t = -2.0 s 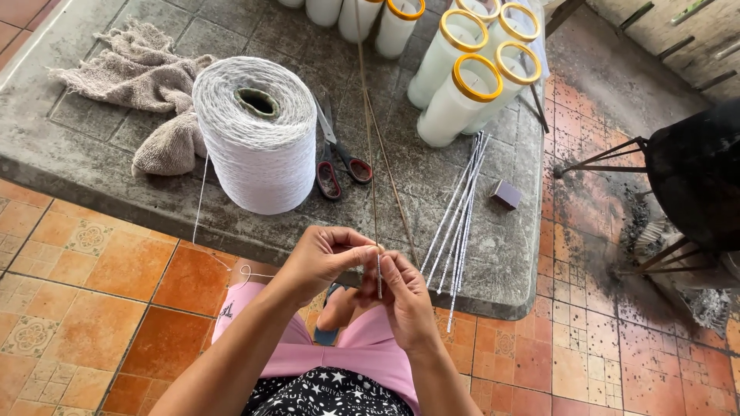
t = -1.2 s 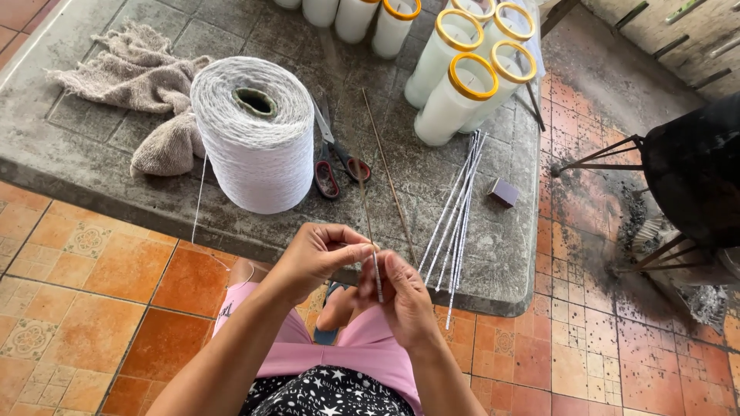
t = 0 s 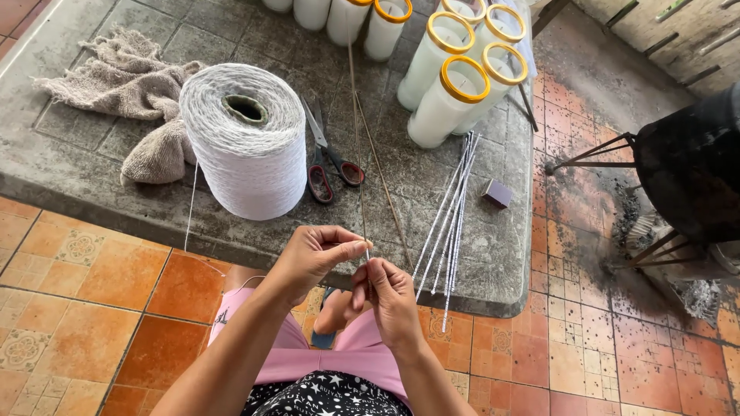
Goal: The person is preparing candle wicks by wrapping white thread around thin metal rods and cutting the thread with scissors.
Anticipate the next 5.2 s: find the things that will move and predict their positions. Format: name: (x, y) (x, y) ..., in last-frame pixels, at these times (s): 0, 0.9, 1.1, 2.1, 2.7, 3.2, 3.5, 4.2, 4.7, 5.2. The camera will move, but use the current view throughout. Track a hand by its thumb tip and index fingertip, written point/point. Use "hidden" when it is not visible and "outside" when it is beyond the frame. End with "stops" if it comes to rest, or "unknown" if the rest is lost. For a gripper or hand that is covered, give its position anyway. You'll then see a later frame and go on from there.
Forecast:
thin metal rod partly wrapped in white thread: (361, 185) (363, 191) (366, 186) (381, 202) (362, 192) (354, 188) (353, 194) (336, 188) (359, 191) (351, 194)
left hand: (365, 247)/(364, 250) (369, 251)/(367, 249) (373, 257)/(372, 252) (389, 261)/(385, 256) (362, 250)/(360, 248) (358, 251)/(355, 249) (360, 252)/(361, 248) (368, 263)/(370, 256) (371, 258)/(371, 252) (373, 261)/(350, 263)
right hand: (373, 262)/(354, 278) (379, 258)/(360, 280) (391, 253)/(415, 231) (424, 245)/(421, 225) (368, 262)/(352, 273) (358, 263)/(355, 258) (366, 265)/(357, 276) (367, 260)/(365, 259) (375, 264)/(369, 280) (370, 272)/(362, 289)

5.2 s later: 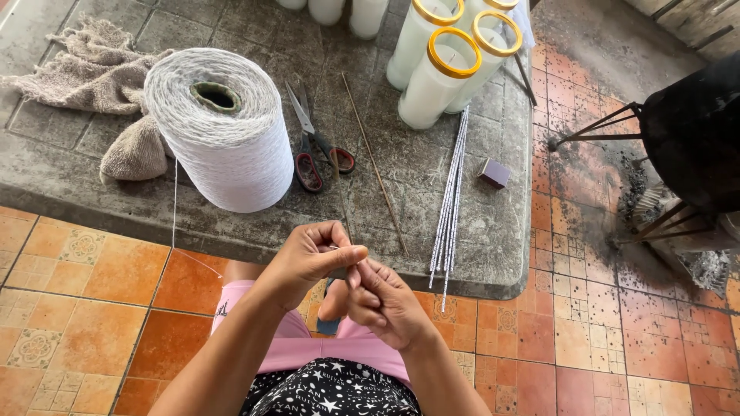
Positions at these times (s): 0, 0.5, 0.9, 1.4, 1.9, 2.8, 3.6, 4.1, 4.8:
thin metal rod partly wrapped in white thread: (339, 185) (327, 183) (329, 185) (326, 189) (334, 191) (351, 184) (330, 193) (327, 197) (345, 200)
left hand: (364, 254)/(340, 256) (365, 254)/(343, 256) (364, 254)/(341, 254) (362, 247)/(336, 253) (362, 245)/(355, 248) (367, 252)/(368, 252) (361, 258)/(349, 265) (358, 255)/(343, 262) (357, 247)/(367, 246)
right hand: (363, 264)/(355, 282) (369, 269)/(366, 293) (368, 272)/(368, 295) (366, 270)/(364, 296) (370, 270)/(367, 296) (370, 262)/(358, 263) (367, 271)/(362, 297) (366, 273)/(361, 298) (375, 260)/(363, 279)

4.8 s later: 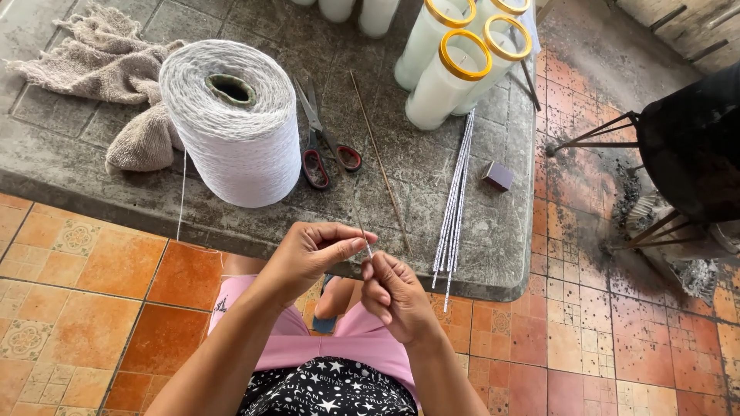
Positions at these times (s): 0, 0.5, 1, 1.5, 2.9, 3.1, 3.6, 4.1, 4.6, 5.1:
thin metal rod partly wrapped in white thread: (351, 196) (340, 195) (334, 195) (333, 194) (335, 194) (343, 196) (338, 194) (337, 198) stops
left hand: (363, 243)/(372, 242) (369, 251)/(348, 258) (365, 250)/(344, 253) (363, 251)/(344, 251) (370, 247)/(345, 249) (361, 247)/(370, 230) (361, 243)/(361, 239) (362, 243)/(359, 240) (359, 237)/(375, 223) (360, 241)/(375, 220)
right hand: (379, 257)/(367, 276) (368, 263)/(359, 283) (370, 265)/(364, 287) (374, 265)/(369, 289) (380, 269)/(378, 294) (386, 269)/(384, 293) (382, 270)/(382, 294) (383, 271)/(382, 295) stops

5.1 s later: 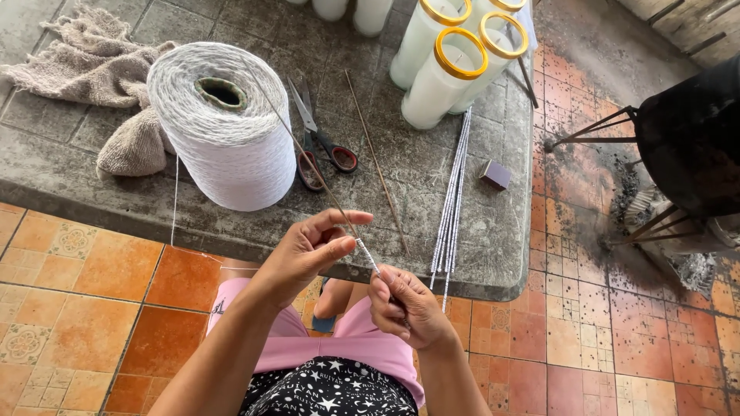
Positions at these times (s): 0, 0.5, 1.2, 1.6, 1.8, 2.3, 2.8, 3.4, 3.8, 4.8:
thin metal rod partly wrapped in white thread: (335, 202) (345, 201) (352, 207) (347, 207) (347, 205) (346, 204) (346, 207) (342, 207) (340, 206) (346, 211)
left hand: (357, 242)/(372, 220) (373, 250)/(362, 255) (363, 242)/(363, 238) (358, 235)/(357, 234) stops
right hand: (385, 273)/(386, 297) (354, 265)/(360, 262) (366, 248)/(359, 264) (355, 244)/(358, 254) (366, 242)/(351, 265) (355, 249)/(357, 249) (352, 249)/(358, 250) (361, 245)/(354, 261) (363, 245)/(353, 266) (365, 245)/(354, 245)

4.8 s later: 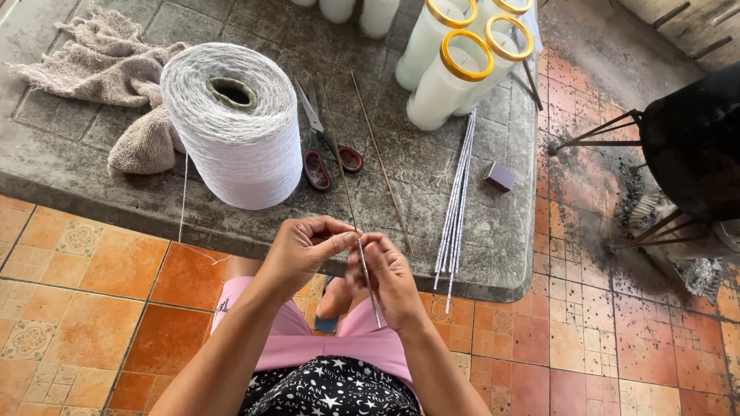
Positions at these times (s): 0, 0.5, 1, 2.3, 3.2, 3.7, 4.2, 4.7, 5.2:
thin metal rod partly wrapped in white thread: (351, 210) (349, 213) (351, 215) (350, 218) (343, 216) (369, 220) (361, 222) (358, 221) (346, 222)
left hand: (359, 236)/(358, 230) (365, 240)/(363, 235) (356, 236)/(356, 231) (367, 240)/(360, 243) (359, 233)/(368, 218) (359, 236)/(363, 231) (365, 239)/(364, 233) (358, 236)/(356, 229) (366, 234)/(361, 233)
right hand: (370, 244)/(358, 245) (352, 247)/(360, 248) (360, 252)/(365, 254) (367, 259)/(355, 266) (371, 262)/(365, 284) (373, 248)/(377, 247) (377, 254)/(383, 278) (364, 258)/(363, 264) (366, 256)/(354, 268)

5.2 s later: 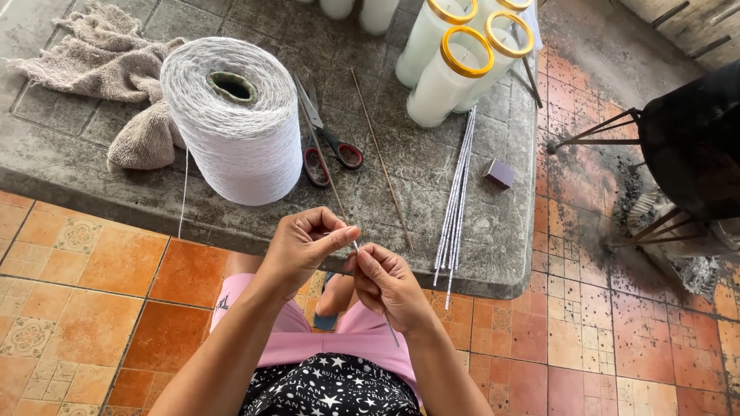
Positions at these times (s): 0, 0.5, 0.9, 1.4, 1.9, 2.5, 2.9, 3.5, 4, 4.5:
thin metal rod partly wrapped in white thread: (345, 220) (339, 226) (330, 229) (336, 231) (337, 232) (339, 235) (341, 236) (355, 235) (356, 239) (349, 244)
left hand: (365, 232)/(360, 231) (354, 240)/(359, 214) (357, 257)/(342, 252) (356, 259)/(348, 243) (356, 262)/(349, 237) (358, 245)/(346, 248) (355, 240)/(355, 245) (358, 236)/(359, 236) (361, 236)/(364, 233) (358, 250)/(348, 251)
right hand: (364, 255)/(352, 266) (366, 253)/(357, 278) (363, 265)/(357, 291) (369, 262)/(364, 292) (372, 266)/(367, 296) (371, 268)/(367, 297) (370, 269)/(368, 295) (369, 245)/(357, 261) (359, 249)/(350, 255) (361, 256)/(350, 277)

